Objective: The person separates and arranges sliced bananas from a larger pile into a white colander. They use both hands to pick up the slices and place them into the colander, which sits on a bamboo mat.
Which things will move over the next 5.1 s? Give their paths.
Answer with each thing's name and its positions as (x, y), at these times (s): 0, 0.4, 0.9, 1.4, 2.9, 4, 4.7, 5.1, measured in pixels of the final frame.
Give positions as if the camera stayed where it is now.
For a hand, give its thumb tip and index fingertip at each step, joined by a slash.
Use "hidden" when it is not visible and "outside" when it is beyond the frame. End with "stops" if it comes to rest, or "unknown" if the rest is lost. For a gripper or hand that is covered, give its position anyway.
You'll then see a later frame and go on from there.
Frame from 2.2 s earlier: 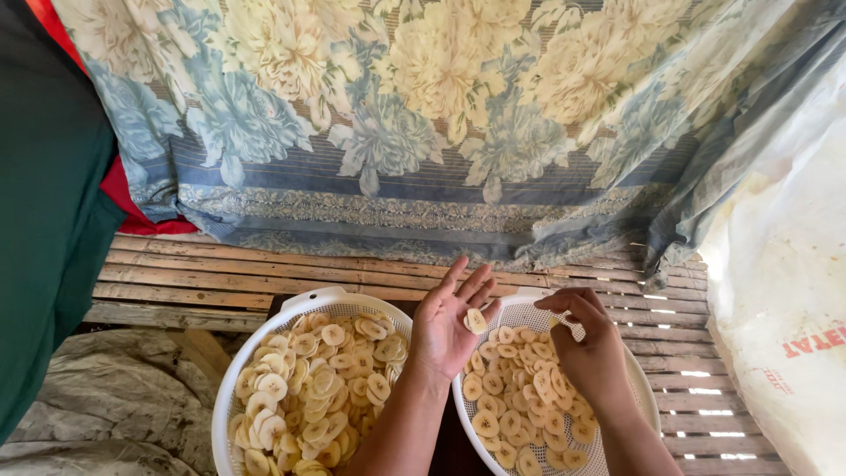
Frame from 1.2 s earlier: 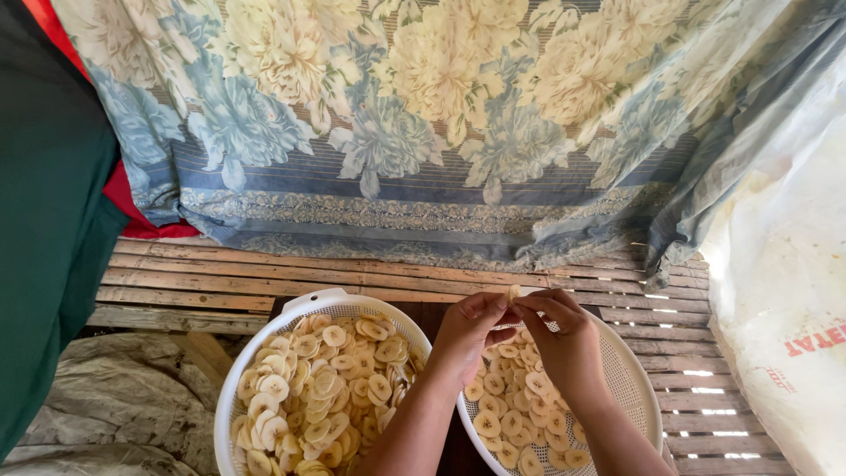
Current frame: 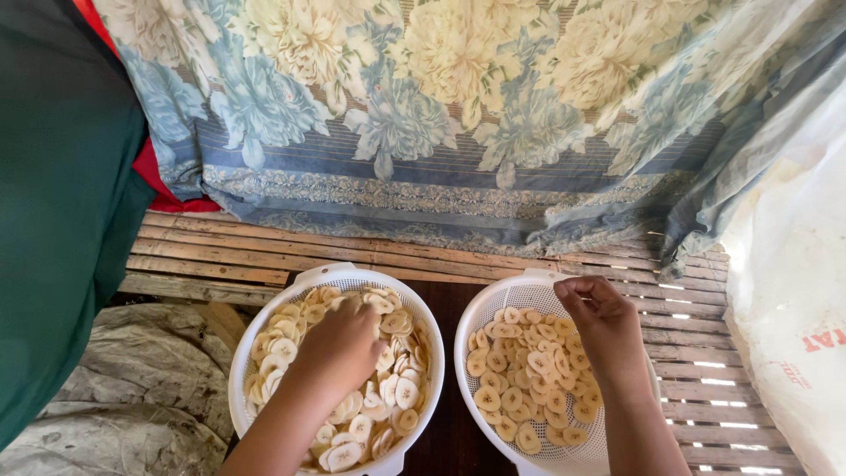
handful of banana slices: hidden hidden hidden (332, 316) (505, 280) (499, 234) (496, 223) (491, 210)
left hand: (382, 345)/(367, 309) (359, 375)/(355, 334) (357, 381)/(352, 334) (326, 343)/(337, 305) (491, 256)/(513, 259) (490, 242)/(503, 217) (489, 228)/(494, 206) (491, 223)/(494, 201)
right hand: (558, 290)/(556, 289) (551, 291)/(548, 292) (550, 290)/(544, 291) (548, 291)/(540, 289) (537, 280)/(530, 266) (508, 238)/(508, 224) (524, 223)/(526, 220) (501, 220)/(501, 205)

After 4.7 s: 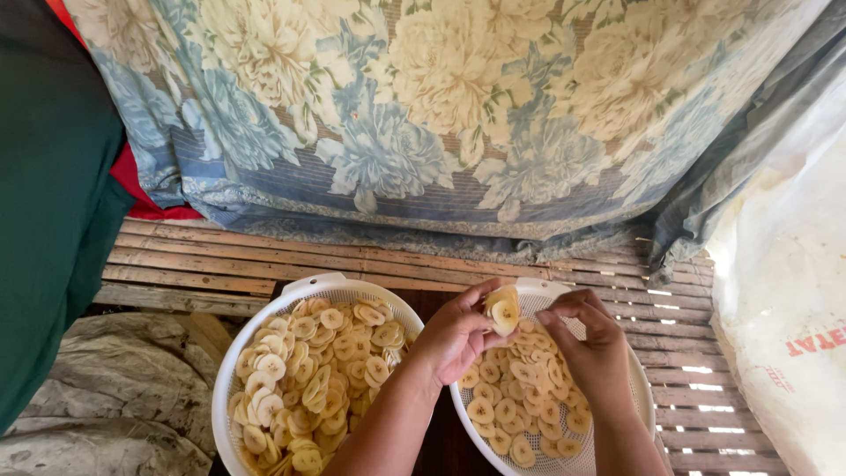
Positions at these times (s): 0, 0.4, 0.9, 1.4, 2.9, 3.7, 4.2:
handful of banana slices: (502, 309) (497, 295) (495, 289) (504, 290) (519, 315) (513, 309) (522, 323)
left hand: (494, 318)/(500, 283) (497, 310)/(499, 276) (481, 296)/(491, 267) (494, 300)/(499, 270) (525, 327)/(536, 299) (508, 324)/(511, 294) (523, 335)/(527, 306)
right hand: (541, 320)/(543, 314) (511, 315)/(511, 294) (507, 324)/(504, 300) (516, 316)/(510, 294) (518, 318)/(537, 311) (545, 321)/(542, 316) (538, 330)/(537, 318)

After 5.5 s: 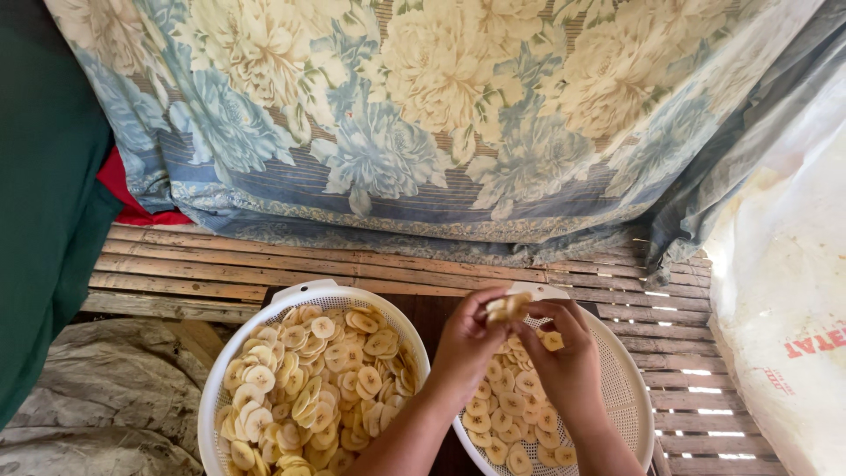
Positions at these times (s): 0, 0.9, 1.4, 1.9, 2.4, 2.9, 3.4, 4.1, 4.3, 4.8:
handful of banana slices: (506, 308) (496, 296) (494, 288) (480, 283) (492, 275) (481, 274) (484, 276) (484, 282) (480, 274) hidden
left hand: (511, 324)/(509, 291) (498, 298)/(496, 277) (499, 287)/(501, 284) (465, 273)/(481, 262) (479, 278)/(492, 261) (467, 269)/(476, 256) (477, 271)/(485, 263) (483, 274)/(485, 270) (474, 270)/(478, 257) (483, 271)/(478, 262)
right hand: (518, 324)/(527, 307) (539, 304)/(535, 294) (539, 288)/(530, 281) (530, 280)/(526, 276) (492, 297)/(491, 281) (504, 285)/(503, 270) (502, 282)/(497, 270) (511, 282)/(506, 270) (522, 278)/(517, 268) (516, 276)/(507, 276)

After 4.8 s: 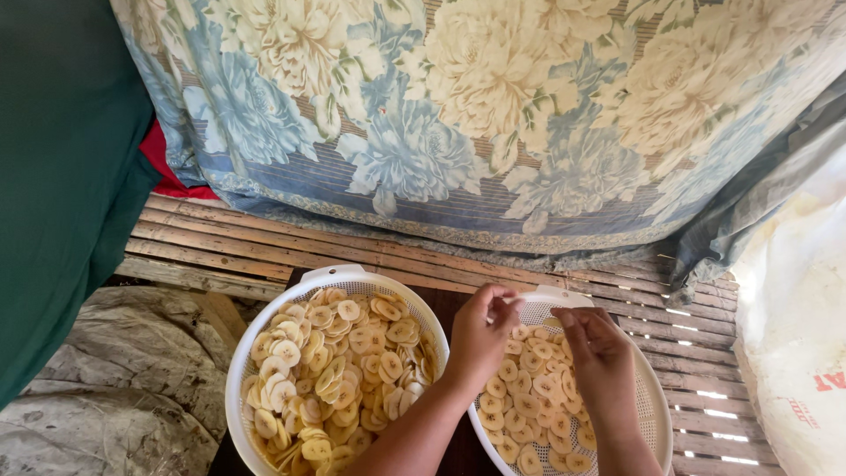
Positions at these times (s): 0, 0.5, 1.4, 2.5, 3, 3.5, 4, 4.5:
large handful of banana slices: hidden hidden (312, 332) (495, 309) (513, 314) (518, 315) (502, 305) (508, 309)
left hand: (526, 308)/(519, 296) (336, 326)/(333, 279) (309, 355)/(305, 301) (503, 298)/(512, 280) (513, 339)/(526, 293) (523, 344)/(524, 288) (499, 320)/(513, 276) (505, 328)/(520, 277)
right hand: (564, 319)/(552, 316) (568, 319)/(559, 315) (558, 322)/(547, 318) (531, 349)/(530, 321) (530, 341)/(530, 320) (549, 332)/(549, 315) (520, 348)/(521, 325) (574, 325)/(564, 315)

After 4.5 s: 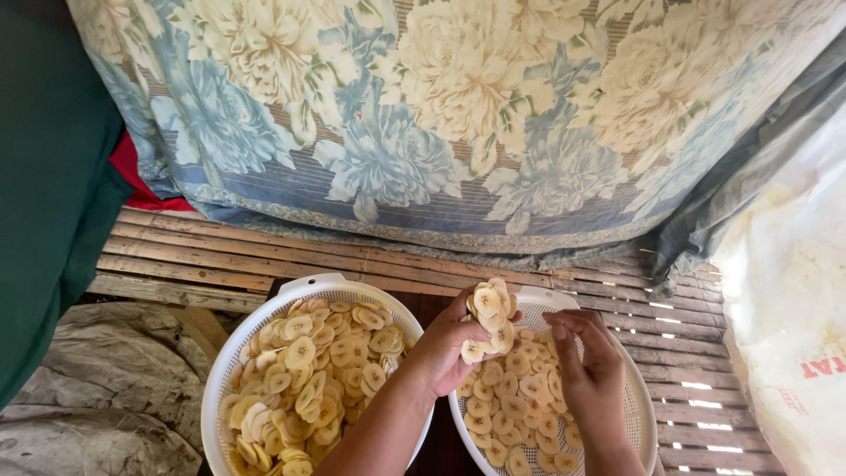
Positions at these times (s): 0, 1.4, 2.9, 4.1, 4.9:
large handful of banana slices: (489, 316) (523, 314) (487, 309) (510, 336) (510, 343)
left hand: (486, 335)/(500, 282) (524, 353)/(525, 291) (480, 307)/(494, 275) (508, 321)/(520, 311) (504, 318)/(520, 316)
right hand: (555, 329)/(546, 319) (513, 335)/(530, 322) (544, 326)/(542, 316) (527, 341)/(524, 321) (542, 338)/(537, 322)

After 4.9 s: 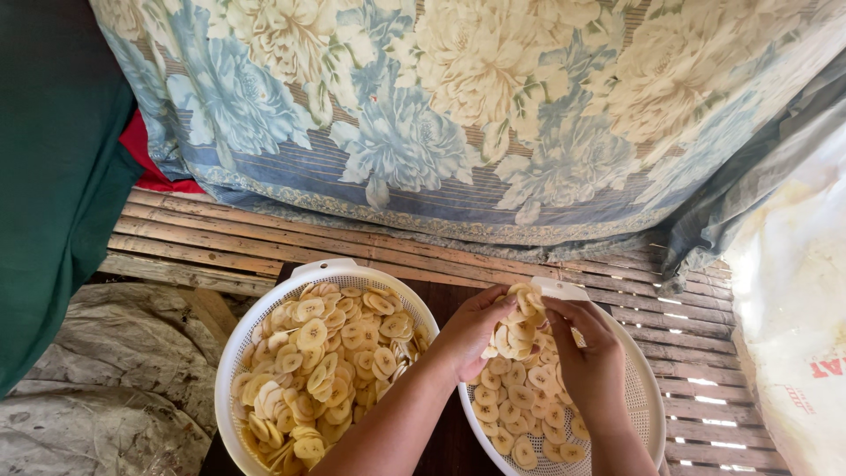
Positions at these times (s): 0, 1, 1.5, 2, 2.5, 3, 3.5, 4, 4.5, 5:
large handful of banana slices: (518, 321) (518, 322) (524, 343) (525, 340) (515, 346) (513, 367) (524, 377) (515, 385) (528, 414) (529, 419)
left hand: (513, 298)/(529, 296) (511, 297)/(529, 303) (537, 325)/(545, 324) (532, 323)/(536, 321) (513, 306)/(532, 321) (513, 342)/(539, 326) (521, 362)/(536, 324) (508, 349)/(519, 328) (527, 371)/(555, 369) (541, 391)/(560, 387)
right hand: (550, 316)/(546, 302) (553, 325)/(570, 304) (545, 323)/(546, 303) (588, 311)/(579, 307) (573, 326)/(566, 314) (539, 361)/(532, 341) (575, 369)/(573, 345) (593, 385)/(592, 381) (555, 409)/(550, 387) (594, 409)/(593, 394)

